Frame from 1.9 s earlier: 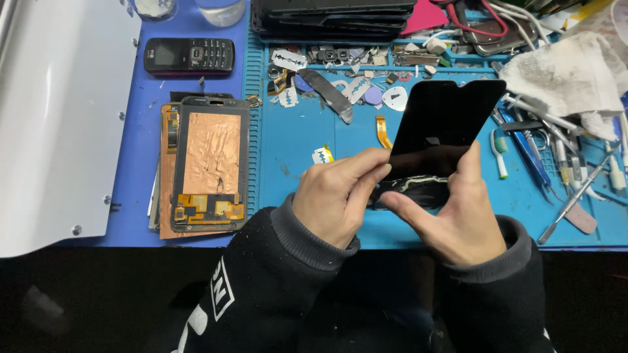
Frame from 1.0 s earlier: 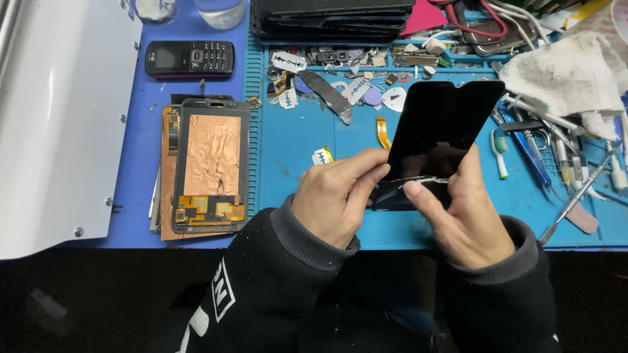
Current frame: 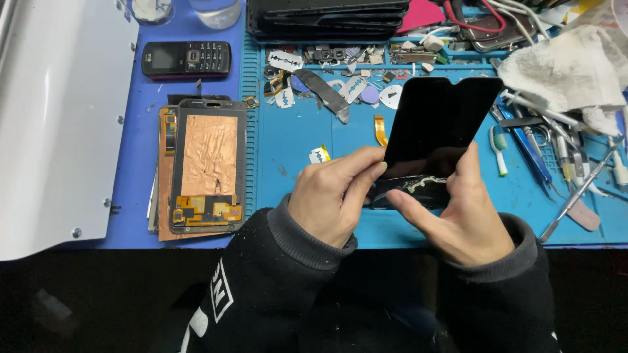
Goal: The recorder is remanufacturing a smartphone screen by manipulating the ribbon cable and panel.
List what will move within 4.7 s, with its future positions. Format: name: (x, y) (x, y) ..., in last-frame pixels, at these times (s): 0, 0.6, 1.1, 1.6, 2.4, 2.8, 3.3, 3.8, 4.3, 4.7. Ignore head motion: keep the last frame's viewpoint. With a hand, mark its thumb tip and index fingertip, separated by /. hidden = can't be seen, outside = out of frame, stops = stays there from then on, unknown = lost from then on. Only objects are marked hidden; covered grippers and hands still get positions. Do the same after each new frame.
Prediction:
black notched smartphone screen panel with ribbon cable: (430, 140) (428, 141) (424, 141) (427, 141) (417, 134) (413, 130) (409, 131) (411, 132) stops
right hand: (394, 202)/(420, 139) (428, 192)/(428, 123) (424, 189)/(422, 132) (413, 194)/(419, 137) (396, 195)/(427, 159) (426, 185)/(428, 140) (437, 171)/(428, 135) (437, 174)/(427, 137) (430, 176)/(427, 136) (426, 172)/(426, 149)

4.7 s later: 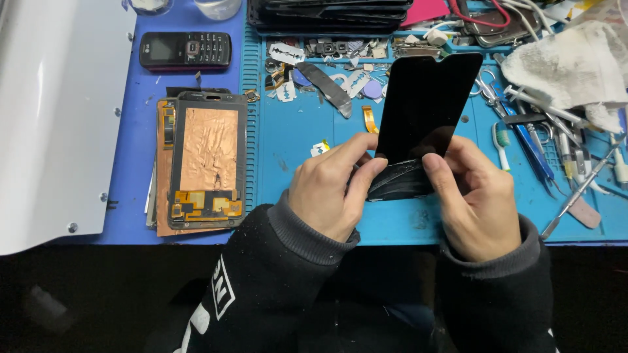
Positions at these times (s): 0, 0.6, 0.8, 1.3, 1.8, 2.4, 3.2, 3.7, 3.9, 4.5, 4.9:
black notched smartphone screen panel with ribbon cable: (418, 126) (419, 126) (414, 126) (415, 126) (416, 127) (400, 99) (423, 127) (424, 137) (427, 142) (422, 140) (423, 131)
left hand: (376, 165)/(382, 145) (378, 164)/(380, 148) (375, 163)/(379, 146) (375, 165)/(381, 148) (375, 164)/(381, 147) (365, 145)/(367, 131) (385, 156)/(396, 135) (388, 160)/(400, 143) (389, 164)/(402, 148) (385, 172)/(389, 161) (378, 164)/(390, 155)
right hand: (429, 165)/(429, 142) (421, 177)/(427, 139) (436, 170)/(427, 134) (431, 173)/(426, 135) (429, 174)/(428, 143) (484, 154)/(470, 122) (451, 151)/(451, 125) (441, 164)/(446, 139) (444, 172)/(439, 161) (424, 168)/(434, 159) (427, 167)/(440, 152)

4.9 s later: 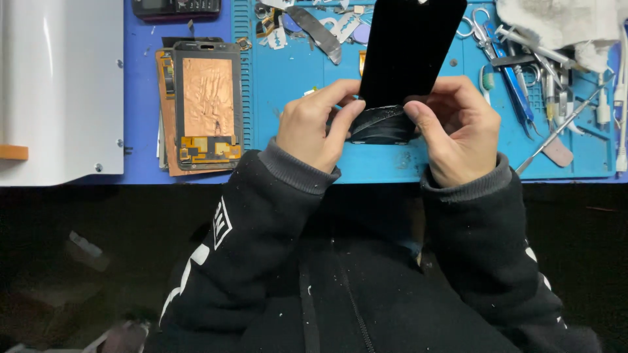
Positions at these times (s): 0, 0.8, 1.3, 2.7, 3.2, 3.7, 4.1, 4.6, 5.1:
black notched smartphone screen panel with ribbon cable: (400, 64) (417, 67) (411, 66) stops
left hand: (356, 97)/(368, 88) (364, 118)/(370, 89) (362, 106)/(370, 87) (378, 127)/(379, 86) (367, 114)/(375, 87) (366, 100)/(371, 87) (367, 114)/(372, 91) (366, 96)/(369, 85) (369, 116)/(371, 90)
right hand: (405, 101)/(418, 86) (378, 116)/(412, 56) (382, 128)/(411, 52) (383, 111)/(407, 51) (382, 118)/(410, 51) (379, 119)/(408, 46) (386, 113)/(406, 62) (389, 119)/(406, 56) (389, 111)/(404, 65)

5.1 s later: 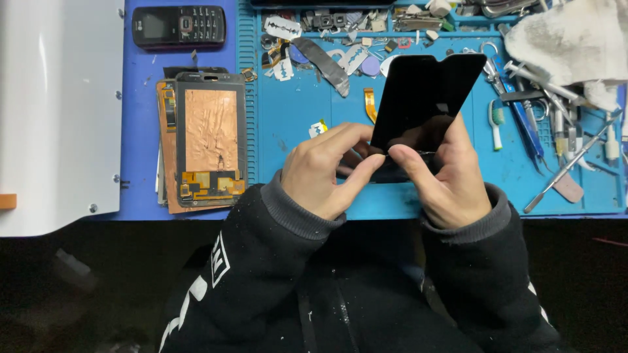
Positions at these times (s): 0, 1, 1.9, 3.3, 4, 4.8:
left hand: (375, 163)/(378, 139) (387, 153)/(369, 144) (382, 148)/(366, 141) (377, 143)/(373, 146) (385, 147)/(370, 150) (379, 149)/(366, 147)
right hand: (395, 154)/(411, 111) (400, 155)/(409, 107) (405, 162)/(405, 121) (411, 155)/(407, 144) (413, 156)/(407, 137) (413, 157)/(405, 142)

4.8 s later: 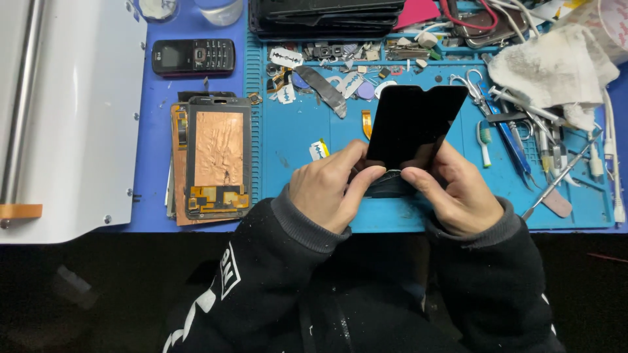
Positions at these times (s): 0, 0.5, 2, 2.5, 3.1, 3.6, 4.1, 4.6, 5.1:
black notched smartphone screen panel with ribbon cable: (407, 140) (404, 135) (390, 135) (393, 136) (401, 133) stops
left hand: (378, 169)/(366, 167) (376, 165)/(367, 164) (371, 164)/(364, 160) (372, 166)/(366, 163) (374, 167)/(367, 150) stops
right hand: (409, 176)/(402, 162) (409, 162)/(413, 159) (411, 158)/(406, 151) (410, 168)/(405, 143) (418, 167)/(425, 159) (418, 177)/(420, 161) (416, 172)/(420, 167) (418, 181)/(414, 159) (414, 182)/(414, 165)

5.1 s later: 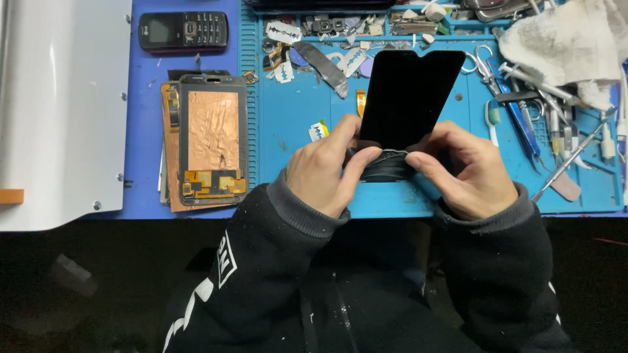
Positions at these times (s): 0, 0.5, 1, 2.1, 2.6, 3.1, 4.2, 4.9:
right hand: (415, 164)/(414, 147) (418, 159)/(418, 148) (416, 157)/(417, 149) (422, 146)/(413, 149) (425, 145)/(409, 145) (402, 160)/(403, 155) (409, 136)/(400, 138) (415, 141)/(402, 138)

